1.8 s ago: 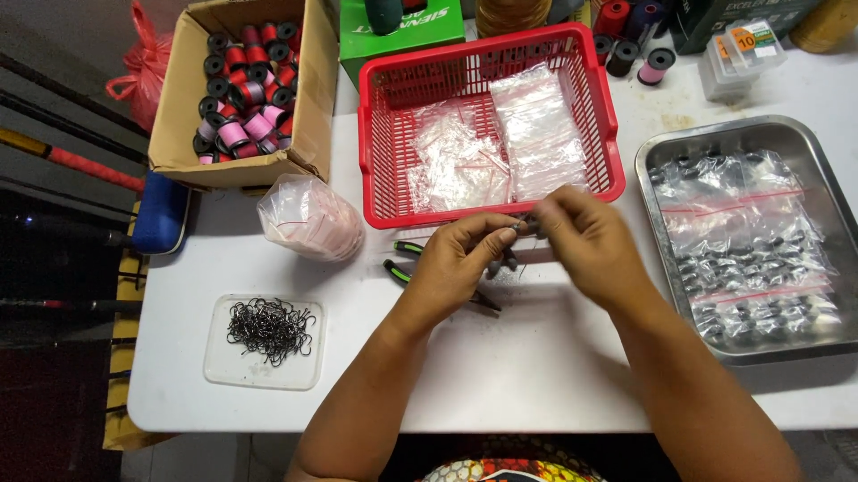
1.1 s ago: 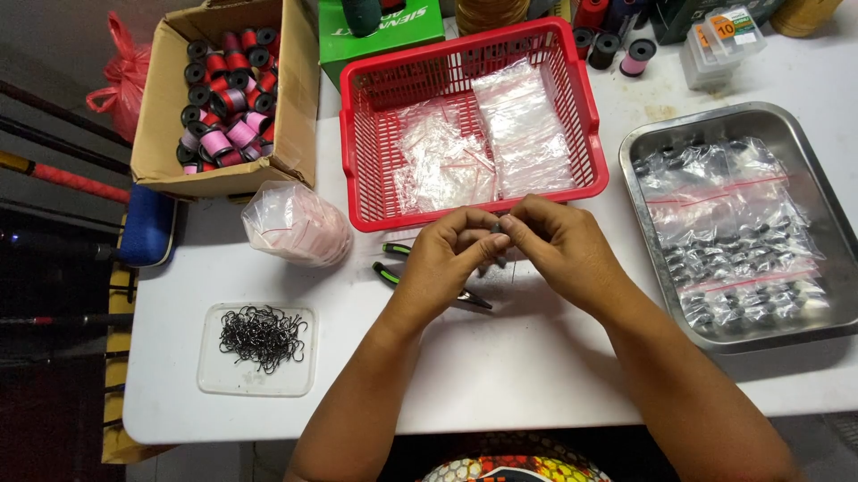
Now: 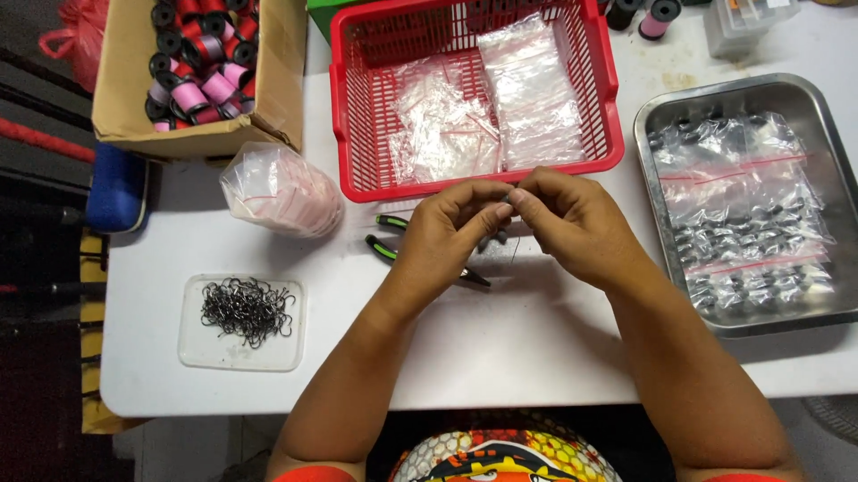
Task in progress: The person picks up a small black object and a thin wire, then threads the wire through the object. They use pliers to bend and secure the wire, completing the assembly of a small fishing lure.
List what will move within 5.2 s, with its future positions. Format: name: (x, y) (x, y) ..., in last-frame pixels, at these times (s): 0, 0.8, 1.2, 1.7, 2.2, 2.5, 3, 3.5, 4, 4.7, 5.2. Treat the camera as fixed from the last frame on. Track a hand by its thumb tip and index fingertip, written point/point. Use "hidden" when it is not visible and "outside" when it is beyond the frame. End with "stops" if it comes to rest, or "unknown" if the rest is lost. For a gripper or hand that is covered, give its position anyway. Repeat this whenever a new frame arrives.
thin wire: (517, 237) (520, 213) (523, 219) (519, 230) (519, 214) (519, 218) (521, 221) (519, 225) (527, 207) (530, 234) (525, 229)
left hand: (509, 205)/(516, 185) (506, 207)/(516, 188) (507, 207)/(517, 189) (506, 203)/(516, 188) (511, 208)/(509, 191) (511, 207)/(512, 193) (510, 204)/(520, 196) (509, 205)/(520, 197) (508, 205)/(519, 196) (517, 216)/(515, 199) (518, 219)/(506, 202)
right hand: (513, 191)/(511, 212) (526, 179)/(524, 200) (523, 180)/(521, 199) (518, 175)/(517, 200) (523, 175)/(520, 185) (521, 184)/(516, 191) (516, 185)/(510, 191) (520, 186)/(520, 191) (541, 164)/(539, 177) (516, 185)/(514, 199) (512, 189)/(509, 202)

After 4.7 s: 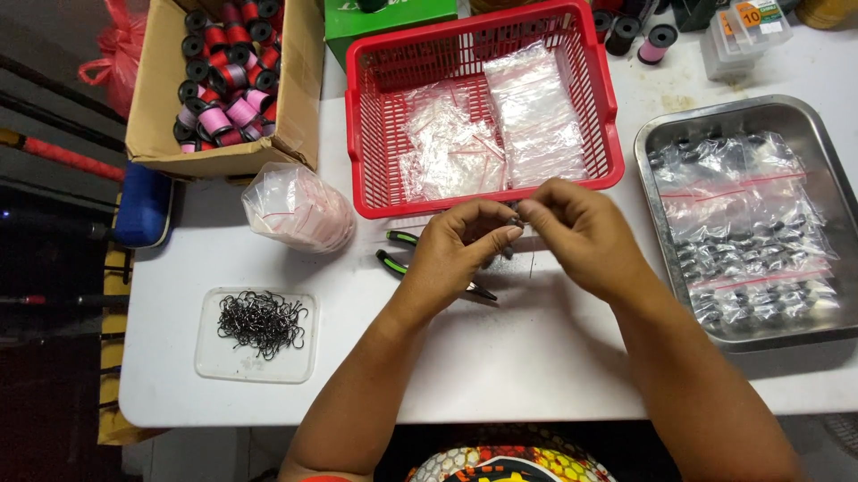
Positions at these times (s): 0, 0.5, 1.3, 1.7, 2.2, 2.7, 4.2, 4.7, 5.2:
thin wire: (532, 249) (527, 245) (525, 246) (527, 239) (525, 240) (528, 249) (532, 240) (533, 221) (531, 235)
right hand: (518, 203)/(516, 216) (514, 206)/(511, 218) (509, 209)/(510, 224) (523, 204)/(523, 218) (519, 199)/(517, 215) (521, 206)/(520, 218) (526, 198)/(526, 214) (532, 196)/(528, 215) (530, 190)/(530, 200)

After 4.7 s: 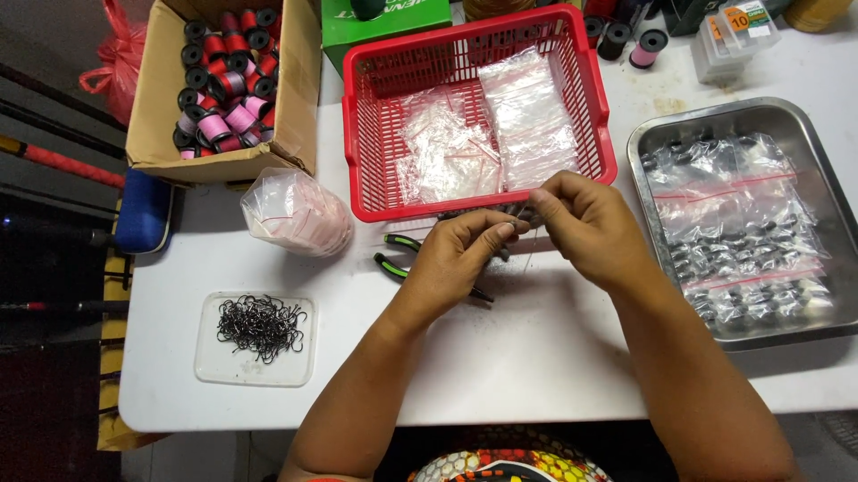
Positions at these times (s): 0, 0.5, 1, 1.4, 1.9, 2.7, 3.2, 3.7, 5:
thin wire: (530, 225) (527, 239) (525, 241) (520, 243) (517, 230) (523, 238) stops
left hand: (512, 225)/(525, 224) (510, 221)/(519, 207) (514, 224)/(513, 212) (514, 230)/(514, 214) (513, 229)/(512, 216) (508, 223)/(515, 216) (508, 221)/(522, 219) (510, 225)/(522, 216) (511, 230)/(513, 214)
right hand: (528, 200)/(524, 219) (526, 194)/(526, 204) (525, 195)/(520, 198) (521, 207)/(518, 210) (520, 211)/(517, 220) (529, 201)/(524, 212) (531, 195)/(534, 206) (515, 207)/(521, 226) (520, 204)/(519, 217)

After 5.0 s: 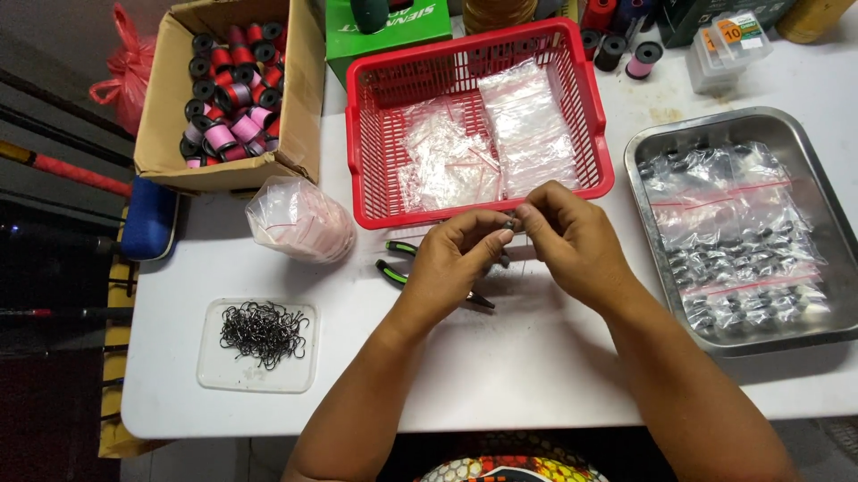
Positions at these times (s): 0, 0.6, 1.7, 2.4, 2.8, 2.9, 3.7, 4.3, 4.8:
thin wire: (524, 249) (526, 239) (529, 249) (528, 234) (554, 199) stops
left hand: (511, 235)/(513, 220) (513, 234)/(517, 221) (509, 228)/(524, 224) (515, 240)/(510, 227) (519, 237)/(519, 221) (520, 237)/(521, 221) (509, 227)/(512, 216) (492, 215)/(505, 209) (496, 220)/(508, 213)
right hand: (519, 210)/(518, 222) (529, 203)/(526, 214) (528, 207)/(522, 218) (541, 201)/(534, 213) (592, 168)/(583, 182) (593, 167)/(584, 182) (599, 163)/(589, 178) (602, 171)/(591, 188) (584, 182)/(575, 198)

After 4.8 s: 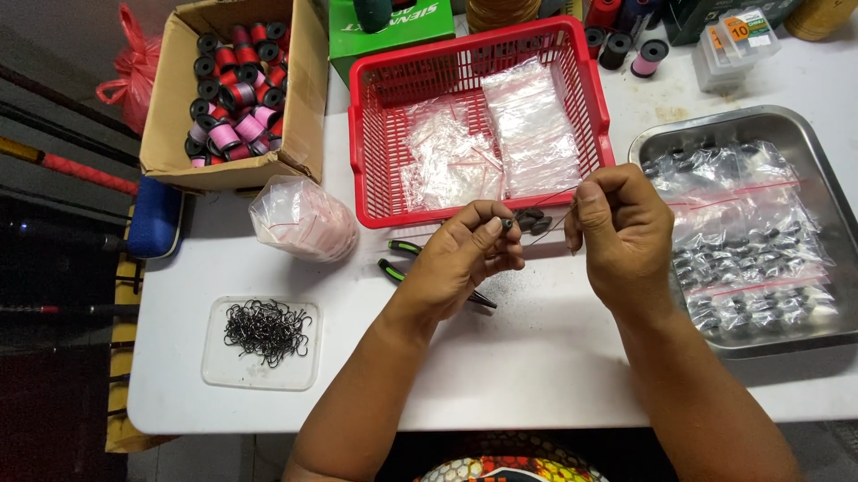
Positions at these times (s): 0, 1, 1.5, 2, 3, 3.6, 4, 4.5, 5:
thin wire: (552, 202) (527, 229) (523, 229) (525, 247) (524, 254) (525, 247) (526, 249) (528, 248) (523, 261)
left hand: (498, 220)/(510, 213) (515, 235)/(515, 218) (512, 236)/(511, 220) (509, 231)/(519, 223) (513, 238)/(510, 226) (510, 230)/(516, 223) (508, 227)/(519, 223) (509, 230)/(520, 224) (514, 239)/(509, 228)
right hand: (585, 182)/(576, 198) (526, 201)/(523, 213) (519, 207)/(519, 219) (521, 206)/(516, 219) (529, 207)/(526, 217) (522, 210)/(519, 223) (522, 208)/(518, 219) (535, 202)/(529, 211) (513, 217)/(517, 231)

